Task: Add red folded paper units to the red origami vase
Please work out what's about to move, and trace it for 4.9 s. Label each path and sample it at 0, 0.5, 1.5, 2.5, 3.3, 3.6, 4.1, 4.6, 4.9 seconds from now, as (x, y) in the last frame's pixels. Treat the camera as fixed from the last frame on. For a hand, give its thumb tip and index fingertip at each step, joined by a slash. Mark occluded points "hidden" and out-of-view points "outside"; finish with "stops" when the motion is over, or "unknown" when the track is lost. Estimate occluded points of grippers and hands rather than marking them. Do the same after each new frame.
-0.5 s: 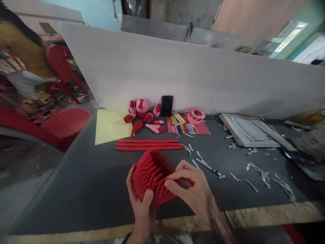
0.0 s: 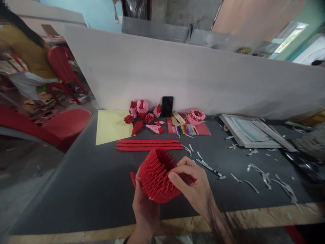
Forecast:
left hand: (137, 177)/(142, 168) (148, 182)/(136, 166) (149, 189)/(133, 168) (147, 182)/(136, 165) (135, 183)/(141, 167) (145, 182)/(136, 167) (151, 186)/(136, 168) (152, 192)/(135, 170) (135, 180)/(140, 165)
right hand: (169, 172)/(168, 176) (173, 179)/(170, 178) (169, 176)/(167, 176) (172, 175)/(169, 171) (169, 175)/(167, 177) (169, 179)/(167, 178) (168, 179)/(168, 183) (166, 182)/(165, 185) (171, 172)/(170, 180)

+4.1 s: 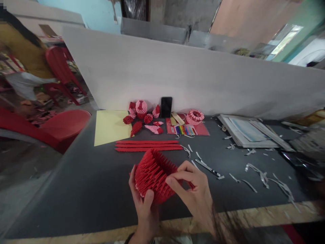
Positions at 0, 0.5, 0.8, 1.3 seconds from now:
red origami vase: (155, 176) (153, 179) (158, 178) (167, 169)
left hand: (150, 186)/(135, 169) (151, 193)/(134, 171) (134, 181)/(139, 166) (147, 175)/(149, 166)
right hand: (167, 180)/(167, 183) (165, 182)/(164, 186) (170, 172)/(169, 180) (179, 149)/(184, 162)

